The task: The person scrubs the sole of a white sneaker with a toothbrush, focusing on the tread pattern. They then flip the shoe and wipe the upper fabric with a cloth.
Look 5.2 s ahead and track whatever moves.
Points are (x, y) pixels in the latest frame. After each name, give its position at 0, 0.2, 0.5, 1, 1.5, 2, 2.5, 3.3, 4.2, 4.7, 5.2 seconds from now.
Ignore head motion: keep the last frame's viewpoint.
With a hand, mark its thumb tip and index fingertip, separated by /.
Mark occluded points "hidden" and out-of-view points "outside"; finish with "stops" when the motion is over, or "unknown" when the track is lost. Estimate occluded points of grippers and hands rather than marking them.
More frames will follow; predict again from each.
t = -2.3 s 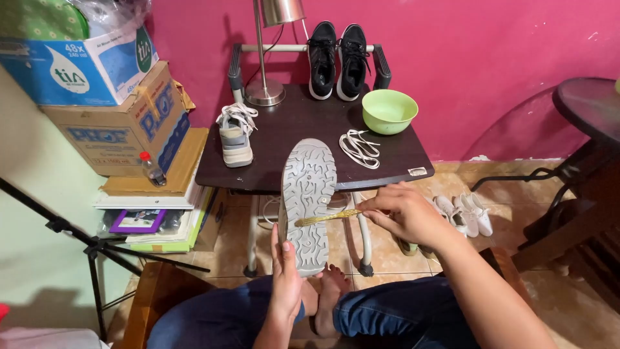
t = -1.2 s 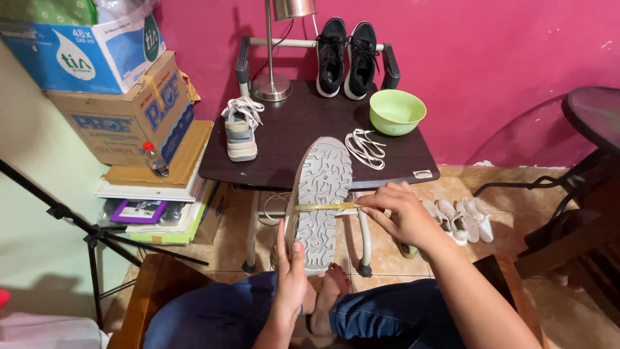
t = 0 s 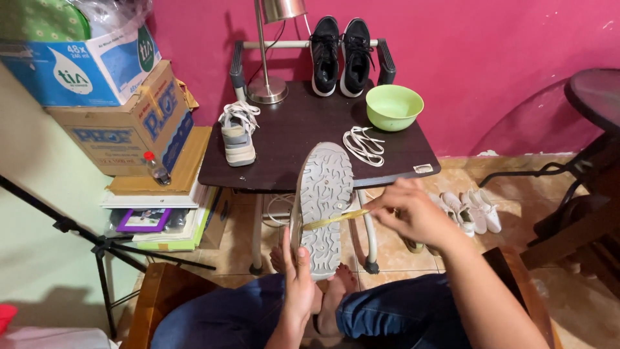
white sneaker with grey treaded sole: (323, 208) (321, 208) (314, 206) (311, 205) (314, 207) (313, 206) (304, 205) stops
yellow toothbrush: (339, 218) (350, 208) (358, 188) (358, 192) (351, 202) (364, 183) (352, 194) (365, 183) (345, 201) (343, 195) (351, 190)
left hand: (299, 250)/(286, 230) (299, 249)/(287, 228) (292, 246)/(280, 226) (290, 246)/(278, 226) (293, 246)/(281, 227) (293, 245)/(280, 226) (285, 246)/(282, 227) stops
right hand: (372, 219)/(366, 213) (380, 212)/(381, 209) (390, 195)/(388, 190) (391, 196)/(389, 193) (384, 210)/(379, 199) (393, 189)/(390, 181) (386, 194)/(383, 189) (396, 184)/(394, 178) (375, 202)/(374, 193) (377, 196)/(374, 189) (382, 191)/(380, 186)

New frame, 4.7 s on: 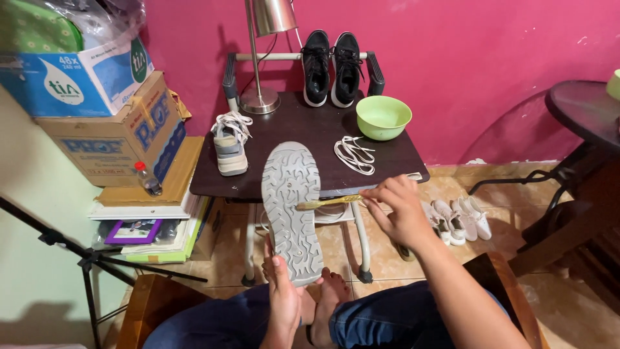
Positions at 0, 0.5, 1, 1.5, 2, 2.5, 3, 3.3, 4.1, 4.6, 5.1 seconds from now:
white sneaker with grey treaded sole: (292, 212) (293, 211) (293, 213) (294, 212) (278, 212) (293, 212) (302, 213) (300, 213) (285, 211) (284, 210) (311, 215)
yellow toothbrush: (332, 202) (340, 196) (332, 213) (319, 227) (330, 219) (331, 207) (329, 216) (332, 216) (321, 225) (335, 217) (334, 217)
left hand: (275, 258)/(265, 236) (277, 255)/(266, 233) (276, 256)/(269, 234) (277, 256)/(268, 235) (267, 257)/(255, 238) (279, 256)/(264, 237) (284, 254)/(270, 236) (283, 254)/(268, 235) (271, 257)/(262, 237) (272, 257)/(261, 237) (292, 256)/(278, 235)
right hand: (365, 201)/(362, 195) (370, 197)/(368, 192) (362, 211)/(362, 205) (349, 219)/(344, 213) (357, 215)/(355, 208) (360, 207)/(359, 199) (358, 212)/(357, 206) (360, 216)/(359, 211) (348, 219)/(352, 212) (359, 213)/(379, 212) (359, 212)/(364, 207)

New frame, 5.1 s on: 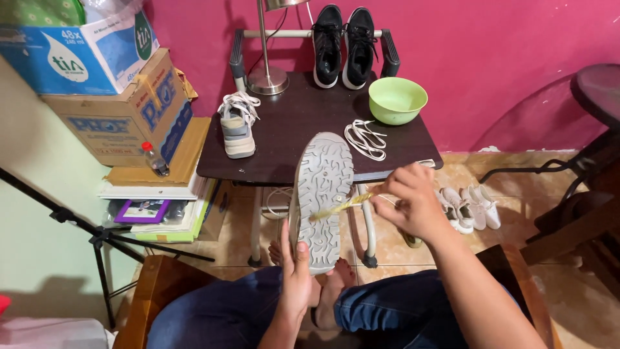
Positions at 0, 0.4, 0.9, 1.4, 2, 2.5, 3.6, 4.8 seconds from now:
white sneaker with grey treaded sole: (321, 202) (325, 203) (328, 204) (323, 203) (314, 202) (312, 201) (312, 200) (294, 195)
yellow toothbrush: (344, 206) (348, 204) (350, 204) (331, 220) (337, 218) (324, 224) (335, 210) (345, 208)
left hand: (300, 243)/(286, 221) (304, 243)/(288, 220) (305, 243)/(291, 220) (305, 245)/(288, 224) (300, 244)/(282, 225) (301, 244)/(282, 223) (303, 245)/(281, 225) (287, 244)/(273, 220)
right hand: (371, 201)/(376, 196) (376, 199)/(380, 194) (375, 201)/(393, 200) (357, 213)/(363, 208) (364, 213)/(373, 209) (347, 222)/(357, 214) (362, 210)/(365, 203) (370, 207)/(375, 201)

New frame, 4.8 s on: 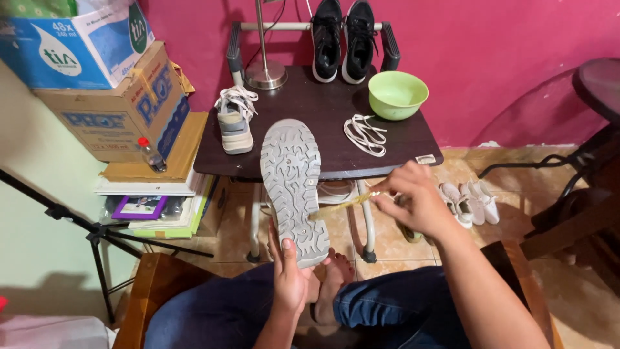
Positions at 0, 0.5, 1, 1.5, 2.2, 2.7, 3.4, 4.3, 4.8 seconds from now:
white sneaker with grey treaded sole: (294, 192) (298, 191) (293, 192) (293, 191) (305, 193) (311, 194) (321, 197) (330, 201) (331, 203)
yellow toothbrush: (345, 205) (331, 223) (340, 216) (341, 214) (338, 207) (340, 204) (332, 219) (328, 211) (328, 211)
left hand: (286, 241)/(272, 217) (289, 241)/(272, 220) (287, 242)/(266, 222) (286, 240)/(263, 220) (296, 241)/(273, 218) (298, 243)/(276, 219) (304, 243)/(282, 217) (309, 245)/(290, 219) (309, 244)/(290, 218)
right hand: (371, 204)/(376, 197) (356, 216)/(356, 207) (368, 210)/(378, 206) (369, 208)/(383, 205) (369, 202)/(373, 196) (371, 202)/(377, 197) (362, 213)/(367, 206) (358, 208)/(358, 199) (357, 211)/(356, 197)

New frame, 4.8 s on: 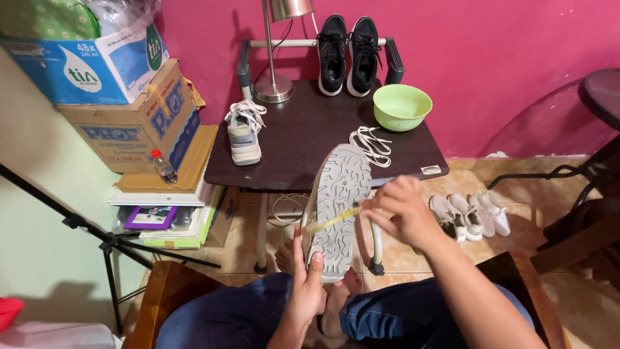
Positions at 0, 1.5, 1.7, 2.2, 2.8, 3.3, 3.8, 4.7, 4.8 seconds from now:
white sneaker with grey treaded sole: (337, 212) (294, 199) (297, 200) (298, 200) (292, 199) (292, 201) (292, 201) (306, 204) (303, 202)
yellow toothbrush: (334, 220) (348, 230) (353, 218) (358, 216) (350, 225) (348, 220) (350, 228) (341, 236) (345, 222)
left hand: (316, 253)/(297, 227) (288, 250)/(267, 229) (290, 250)/(270, 229) (289, 249)/(278, 224) (287, 250)/(268, 230) (287, 249)/(268, 230) (286, 248)/(269, 229) (295, 251)/(277, 231) (294, 250)/(276, 229)
right hand: (362, 220)/(361, 206) (370, 224)/(375, 215) (378, 214)/(386, 209) (384, 213)/(389, 205) (373, 225)/(387, 218) (377, 214)/(391, 211) (373, 223)/(386, 218) (365, 231)/(377, 223) (373, 217)/(383, 212)

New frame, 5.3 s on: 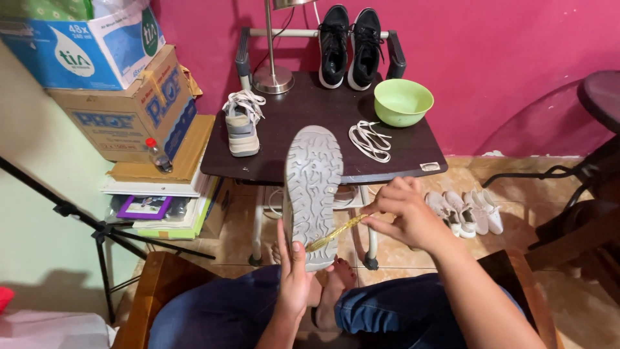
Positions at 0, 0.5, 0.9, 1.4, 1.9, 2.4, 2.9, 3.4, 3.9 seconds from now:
white sneaker with grey treaded sole: (312, 197) (332, 201) (338, 204) (337, 201) (354, 210) (360, 218) (337, 214) (324, 212) (326, 212)
yellow toothbrush: (337, 232) (342, 229) (346, 211) (342, 210) (448, 144) (452, 146) (437, 152) (343, 190) (348, 183)
left hand: (297, 243)/(279, 220) (304, 243)/(299, 218) (305, 244)/(303, 218) (302, 242)/(298, 217) (308, 247)/(311, 220) (343, 285)/(301, 217) (324, 267)/(294, 193) (313, 255)/(298, 189) (315, 249)/(302, 188)
right hand: (363, 225)/(367, 215) (367, 222)/(371, 214) (375, 209)/(379, 201) (370, 209)/(372, 200) (431, 157)/(419, 176) (445, 156)/(417, 171) (434, 169)/(400, 180) (359, 191)/(380, 185) (365, 179)/(387, 169)

